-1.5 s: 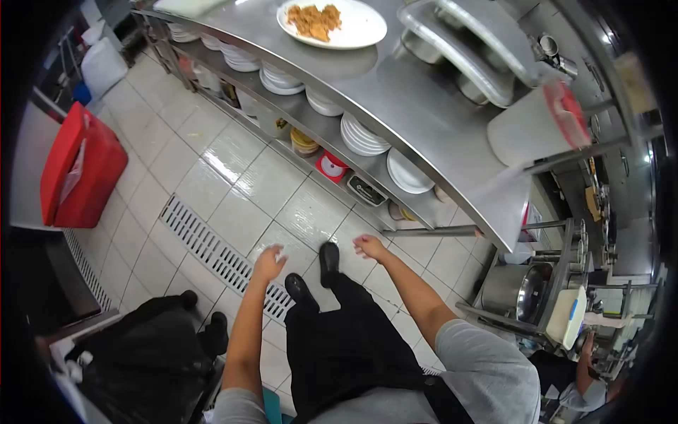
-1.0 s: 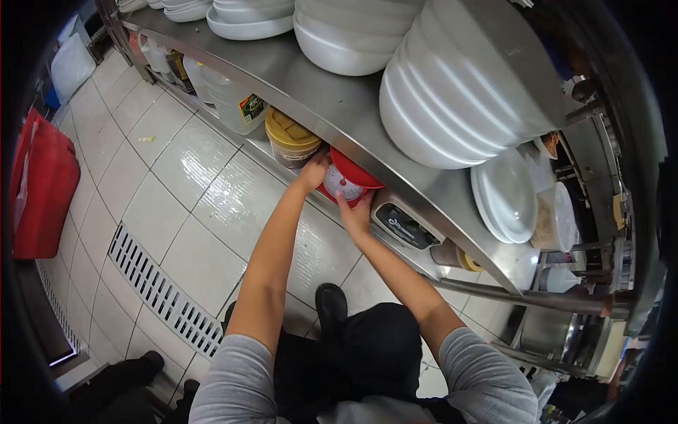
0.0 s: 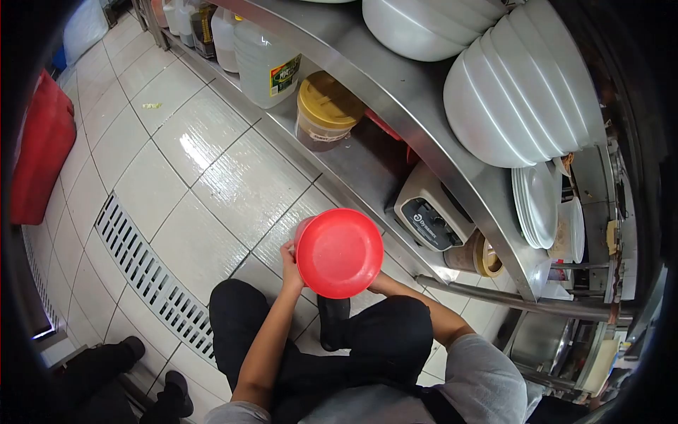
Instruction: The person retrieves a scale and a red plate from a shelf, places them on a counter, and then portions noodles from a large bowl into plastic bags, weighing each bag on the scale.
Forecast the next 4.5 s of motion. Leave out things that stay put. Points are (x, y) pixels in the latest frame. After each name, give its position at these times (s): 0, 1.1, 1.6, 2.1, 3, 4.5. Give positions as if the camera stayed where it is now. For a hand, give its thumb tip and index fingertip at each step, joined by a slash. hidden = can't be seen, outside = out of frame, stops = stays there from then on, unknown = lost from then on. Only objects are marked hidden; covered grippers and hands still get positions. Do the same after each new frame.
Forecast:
red kitchen scale with red tray: (338, 253) (349, 244) (344, 248) (349, 251) stops
orange-red scale plate: hidden (412, 150) (412, 150) (412, 150) (369, 167) (288, 229)
tub with yellow lid: (326, 110) (326, 110) (326, 110) (324, 108) (310, 98) (310, 98)
left hand: (308, 245)/(302, 241) (336, 246)/(333, 239) (306, 199)/(291, 187) (323, 122)/(318, 98) (354, 189)/(345, 168) (254, 230)/(260, 220)
right hand: (348, 265)/(346, 254) (351, 267)/(352, 259) (351, 276)/(350, 268) (363, 180)/(388, 157) (351, 201)/(353, 194) (426, 135)/(405, 120)

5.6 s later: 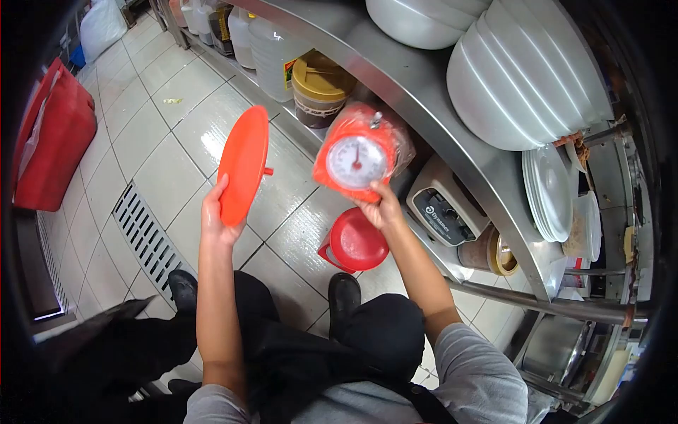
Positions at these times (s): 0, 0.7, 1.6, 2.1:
orange-red scale plate: (244, 165) (283, 129) (288, 197) (273, 235)
orange-red dial scale body: (361, 155) (318, 180) (316, 237) (324, 246)
left hand: (224, 174)/(235, 170) (254, 132)/(263, 134) (272, 160)/(276, 153) (251, 217)/(274, 214)
right hand: (370, 182)/(363, 165) (332, 215)/(330, 182) (331, 248)/(324, 210) (332, 268)/(322, 232)

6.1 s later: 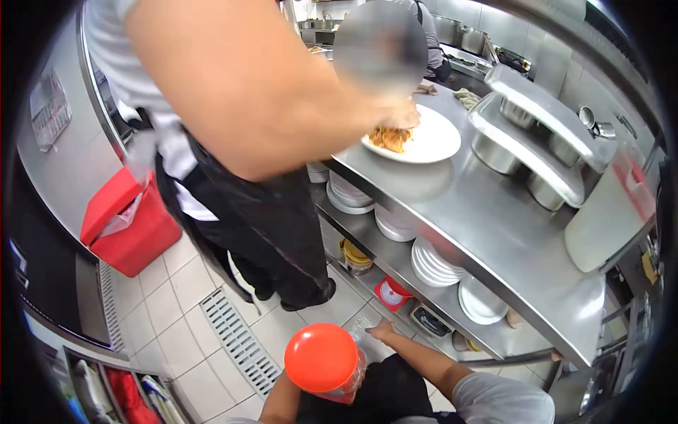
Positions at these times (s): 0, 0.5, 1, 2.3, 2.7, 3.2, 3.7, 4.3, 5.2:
right hand: (366, 332)/(383, 322) outside unknown

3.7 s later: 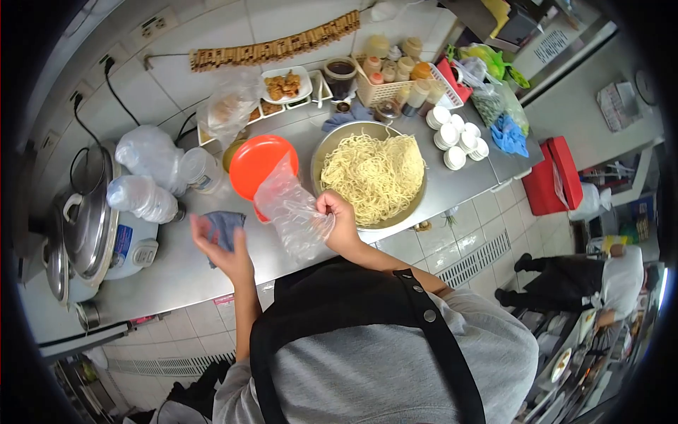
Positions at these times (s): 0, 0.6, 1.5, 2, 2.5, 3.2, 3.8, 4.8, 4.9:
clear plastic bag: (292, 210) (272, 209) (301, 221) (270, 237) (231, 248) (218, 231) (230, 223) stops
handful of yellow noodles: hidden hidden hidden (367, 143) (376, 157) (355, 161) (370, 167) (363, 159) (367, 154)
left hand: (247, 225)/(206, 212) (264, 241)/(254, 224) (290, 247)/(288, 219) (271, 258)/(257, 234) (228, 282)/(213, 261) (220, 263)/(204, 244) (233, 254)/(210, 232) (233, 246)/(208, 225) (234, 247)/(210, 226)
right hand: (311, 218)/(323, 216) (354, 171)/(358, 160) (367, 159)/(359, 142) (395, 105)/(384, 98) (393, 151)/(389, 139) (359, 162)/(364, 140) (366, 176)/(368, 161) (375, 168)/(368, 147) (364, 181)/(358, 162)

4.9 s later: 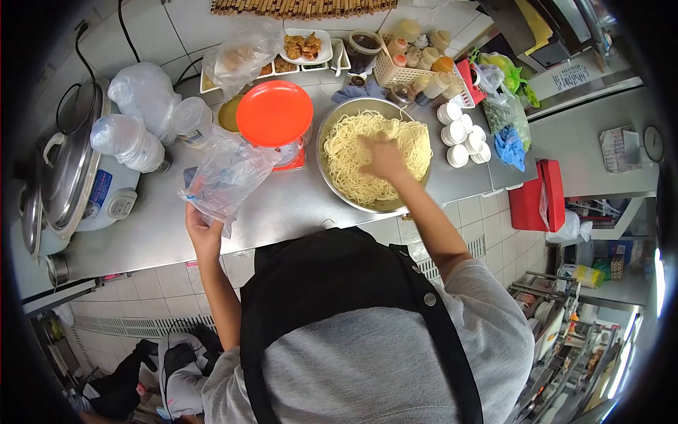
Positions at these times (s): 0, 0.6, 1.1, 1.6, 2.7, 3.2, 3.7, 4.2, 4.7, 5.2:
clear plastic bag: (227, 176) (221, 184) (212, 187) (215, 183) (229, 168) (252, 202) (252, 177) (255, 153) (240, 148) (268, 132)
handful of yellow noodles: (385, 133) (442, 94) hidden hidden (366, 148) (443, 101) (453, 97) (365, 153) (440, 117) (414, 135)
left hand: (226, 208)/(201, 181) (221, 216)/(193, 189) (213, 215)/(186, 190) (213, 212)/(187, 186) (228, 198)/(203, 177) (263, 233)/(226, 217) (260, 209)/(226, 190) (258, 189)/(226, 167) (246, 181)/(216, 163) (268, 170)/(237, 145)
right hand: (372, 159)/(369, 139) (461, 98)/(457, 70) (365, 173)/(367, 145) (337, 236)/(326, 229) (376, 154)/(367, 136) (452, 98)/(442, 75) (459, 98)/(457, 79) (375, 164)/(357, 153) (440, 119)/(437, 100) (429, 139)/(415, 121)

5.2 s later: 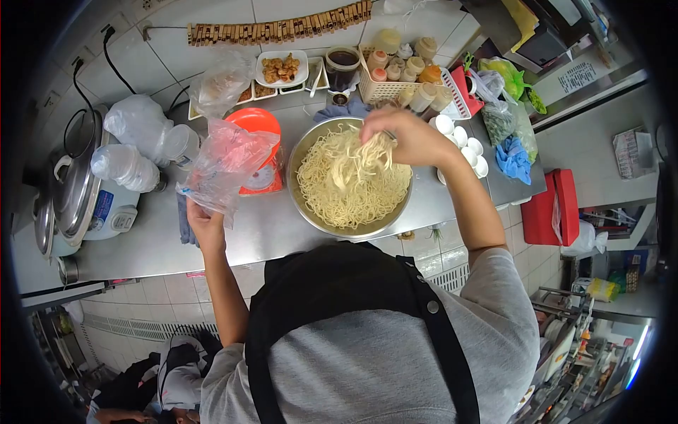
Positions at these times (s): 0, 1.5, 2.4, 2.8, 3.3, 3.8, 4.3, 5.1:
clear plastic bag: (226, 164) (311, 92) (359, 118) (364, 123) (334, 122) (349, 127) (355, 81) (278, 55)
handful of yellow noodles: (362, 159) (353, 152) (353, 169) (362, 169) (347, 149) (345, 133) (359, 109) (303, 78)
left hand: (224, 199)/(200, 177) (306, 122)/(279, 92) (331, 155)/(350, 136) (339, 173)/(361, 140) (340, 164)/(341, 125) (344, 170)/(362, 144) (362, 82)/(349, 35) (250, 22)/outside
right hand: (381, 162)/(363, 144) (372, 156)/(361, 128) (349, 157)/(341, 146) (370, 144)/(356, 133) (348, 156)/(345, 150) (337, 149)/(328, 136) (339, 145)/(371, 88) (356, 192)/(354, 174)

